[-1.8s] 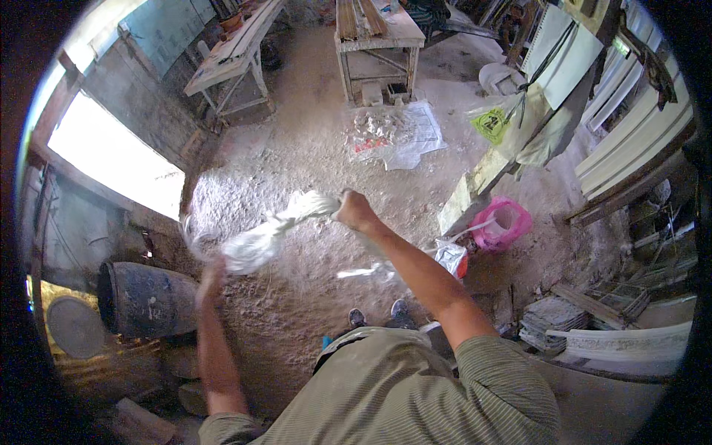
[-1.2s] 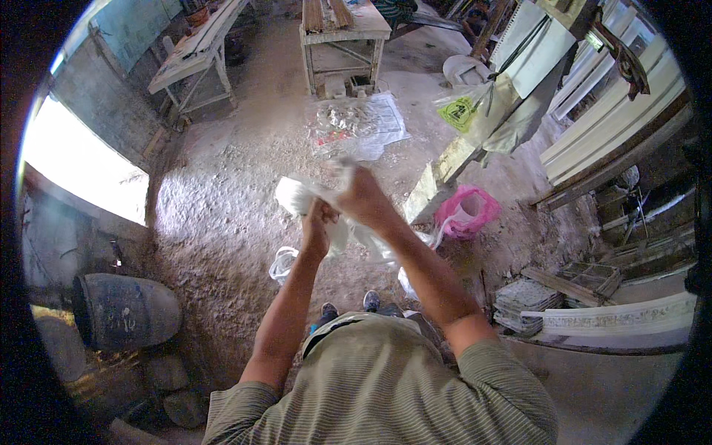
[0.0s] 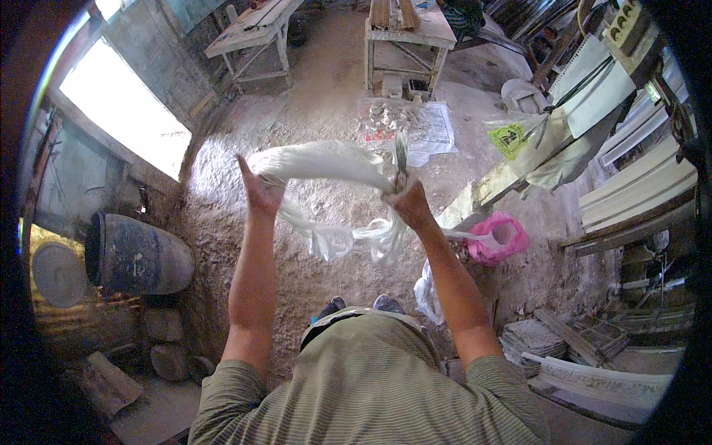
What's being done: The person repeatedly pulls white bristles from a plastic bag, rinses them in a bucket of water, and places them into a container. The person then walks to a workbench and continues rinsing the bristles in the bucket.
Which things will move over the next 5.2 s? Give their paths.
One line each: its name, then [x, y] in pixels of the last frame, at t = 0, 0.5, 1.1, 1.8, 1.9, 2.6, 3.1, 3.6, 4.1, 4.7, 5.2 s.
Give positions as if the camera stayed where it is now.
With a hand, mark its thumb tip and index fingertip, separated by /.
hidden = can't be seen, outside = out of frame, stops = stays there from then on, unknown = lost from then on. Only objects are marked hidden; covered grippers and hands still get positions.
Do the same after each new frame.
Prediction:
long bundle of white fibers: [323, 162] [350, 215] [337, 218] [291, 214] [292, 217] [363, 225] [432, 221] [431, 231] [427, 221] [419, 173] [410, 235]
knife: [400, 154] [293, 166] [366, 191] [431, 215] [431, 214] [417, 216] [466, 229] [498, 242] [487, 222] [451, 303] [368, 310]
left hand: [246, 155]/[271, 149] [363, 205]/[350, 198] [284, 170]/[297, 198] [204, 161]/[219, 192] [203, 164]/[218, 193] [412, 247]/[406, 201] [447, 234]/[446, 231] [456, 218]/[450, 225] [448, 200]/[441, 181] [429, 104]/[437, 125] [474, 140]/[477, 174]
right hand: [384, 196]/[393, 182] [303, 207]/[308, 183] [439, 286]/[442, 279] [425, 231]/[436, 214] [428, 231]/[437, 215] [420, 238]/[429, 217] [467, 246]/[491, 219] [485, 262]/[496, 252] [490, 248]/[496, 244] [451, 308]/[459, 308] [356, 317]/[365, 322]

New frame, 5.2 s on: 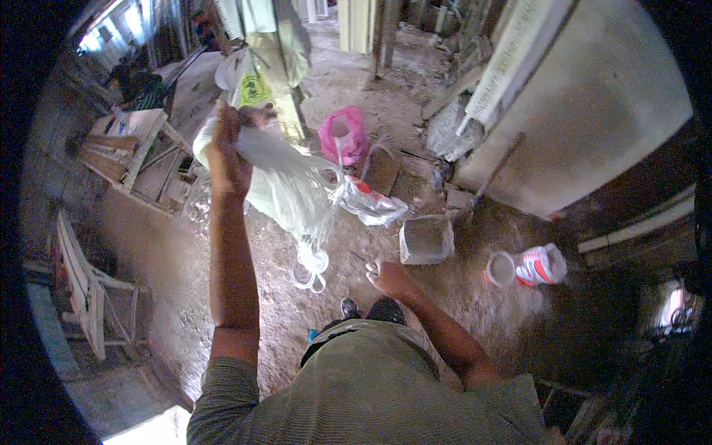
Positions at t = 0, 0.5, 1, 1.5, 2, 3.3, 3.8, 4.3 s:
long bundle of white fibers: [278, 184] [402, 267] [462, 311] [489, 320] [491, 316] [462, 326] [486, 328] [475, 340]
knife: [363, 261] [386, 281] [441, 323] [436, 323] [429, 322] [457, 349] [465, 355] [435, 310]
left hand: [222, 107]/[249, 113] [341, 125]/[346, 179] [481, 196]/[465, 234] [523, 198]/[507, 234] [527, 192]/[507, 233] [460, 172]/[461, 225] [529, 232]/[520, 232] [527, 262]/[516, 215]
right hand: [367, 274]/[375, 267] [394, 303]/[401, 298] [441, 330]/[446, 327] [455, 345]/[458, 344] [428, 338]/[434, 335] [453, 352]/[457, 350] [457, 369]/[463, 357] [426, 321]/[433, 319]

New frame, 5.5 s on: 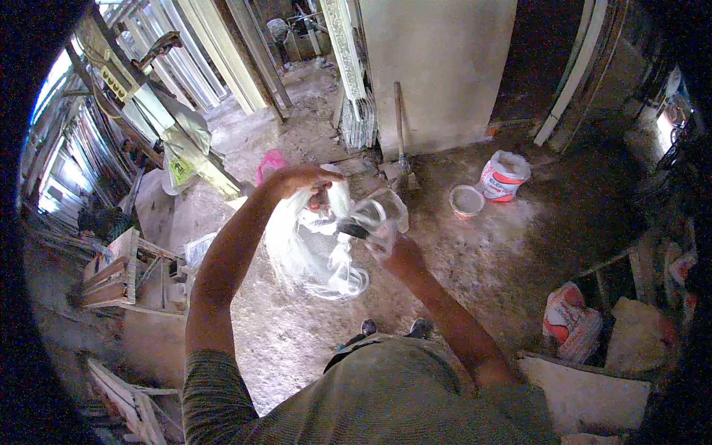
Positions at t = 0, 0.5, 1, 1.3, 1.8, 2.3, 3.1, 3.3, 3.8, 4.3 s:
long bundle of white fibers: [300, 228] [318, 184] [295, 169] [266, 170] [301, 226] [352, 248] [386, 210] [382, 207] [369, 207] [360, 233]
knife: [358, 231] [366, 172] [400, 250] [397, 225] [391, 173] [340, 159] [381, 218] [389, 230] [406, 253] [401, 276]
left hand: [337, 181]/[328, 189] [318, 203]/[313, 199] [289, 172]/[285, 170] [253, 168]/[252, 176] [262, 209]/[267, 216] [324, 212]/[352, 213] [355, 159]/[361, 172] [347, 139]/[354, 157] [324, 133]/[338, 143] [338, 154]/[338, 169]
right hand: [374, 244]/[386, 230] [360, 176]/[370, 154] [395, 275]/[396, 266] [345, 269]/[346, 265] [376, 187]/[382, 185] [323, 172]/[329, 165] [478, 262]/[480, 261] [446, 277]/[447, 276] [402, 265]/[412, 261] [404, 291]/[410, 288]

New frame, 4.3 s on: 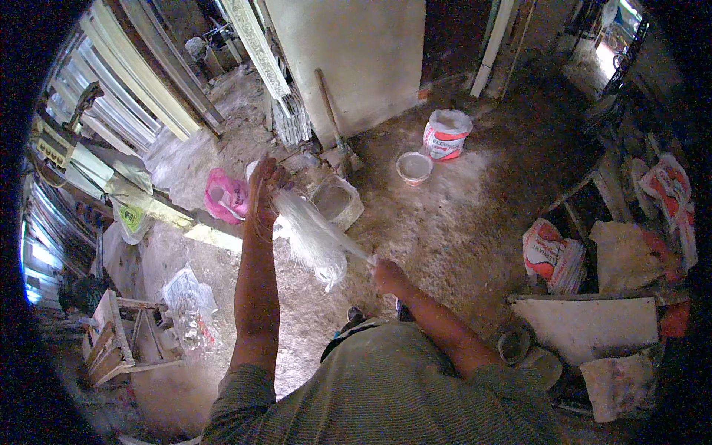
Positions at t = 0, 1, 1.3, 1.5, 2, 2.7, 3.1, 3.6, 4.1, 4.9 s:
long bundle of white fibers: [306, 228] [281, 170] [258, 163] [254, 150] [273, 115] [345, 86] [450, 44] [538, 44] [570, 37] [573, 34]
knife: [365, 258] hidden hidden hidden hidden hidden hidden hidden [587, 25] [595, 45]
left hand: [263, 157]/[267, 171] [285, 191]/[274, 178] [280, 198]/[258, 177] [269, 180]/[266, 179] [316, 152]/[282, 130] [347, 140]/[318, 90] [460, 102]/[415, 47] [534, 82]/[531, 76] [556, 66]/[550, 67] [569, 53]/[566, 48]
right hand: [372, 271]/[377, 267] [306, 181]/[317, 172] [277, 163]/[290, 144] [267, 152]/[272, 122] [272, 111]/[283, 92] [376, 70]/[394, 73] [473, 43]/[482, 48] [561, 47]/[566, 52] [592, 45]/[596, 45] [593, 40]/[595, 43]

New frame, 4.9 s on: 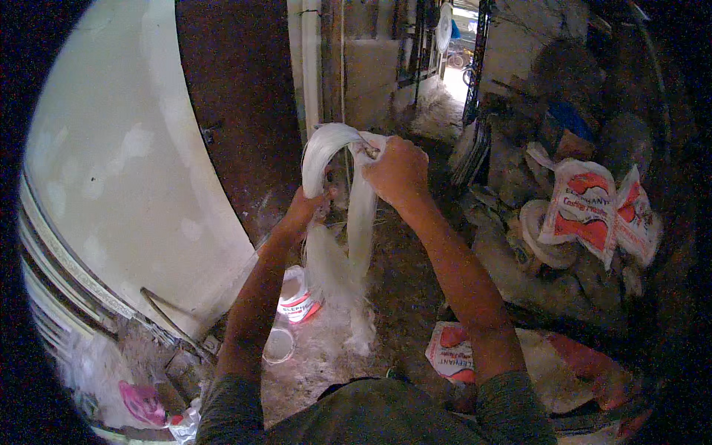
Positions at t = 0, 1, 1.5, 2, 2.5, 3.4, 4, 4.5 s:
long bundle of white fibers: [323, 156] [353, 222] [368, 276] [367, 269] [361, 286] [341, 288] [315, 271] [316, 273]
knife: [365, 150] [382, 207] [413, 258] [468, 251] [393, 259] [441, 259] [357, 261] [378, 231]
left hand: [333, 191]/[333, 176] [363, 222]/[363, 230] [383, 258]/[379, 254] [364, 276]/[359, 262] [361, 280]/[359, 270] [335, 286]/[332, 270] [325, 281]/[322, 271] [322, 286]/[317, 271]
right hand: [353, 148]/[367, 142] [387, 215]/[396, 204] [416, 262]/[423, 257] [458, 250]/[465, 251] [394, 262]/[401, 254] [430, 258]/[436, 257] [371, 265]/[378, 260] [385, 246]/[394, 246]

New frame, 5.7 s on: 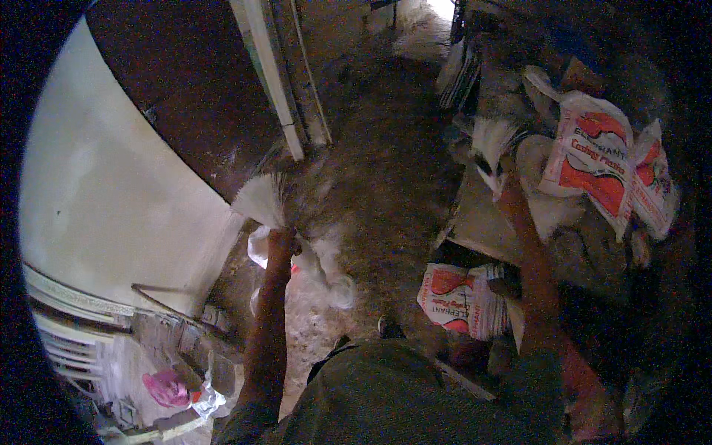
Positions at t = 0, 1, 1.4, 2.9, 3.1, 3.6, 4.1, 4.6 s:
long bundle of white fibers: [273, 217] [212, 219] [235, 263] [277, 179] [280, 181] [299, 196] [323, 202] [336, 219]
knife: [485, 167] hidden hidden [298, 166] [302, 165] [313, 169] [350, 167] [371, 206]
short bundle of white fibers: [506, 167] [485, 214] stops
left hand: [295, 230]/[295, 233] [241, 224]/[242, 236] [162, 281]/[173, 280] [289, 204]/[288, 193] [297, 207]/[297, 197] [318, 225]/[316, 222] [333, 219]/[329, 222] [341, 234]/[328, 240]
right hand: [505, 194]/[505, 181] [378, 278]/[376, 253] [301, 256]/[307, 230] [291, 181]/[299, 153] [289, 175]/[295, 155] [304, 180]/[296, 159] [343, 175]/[337, 153] [372, 213]/[385, 202]

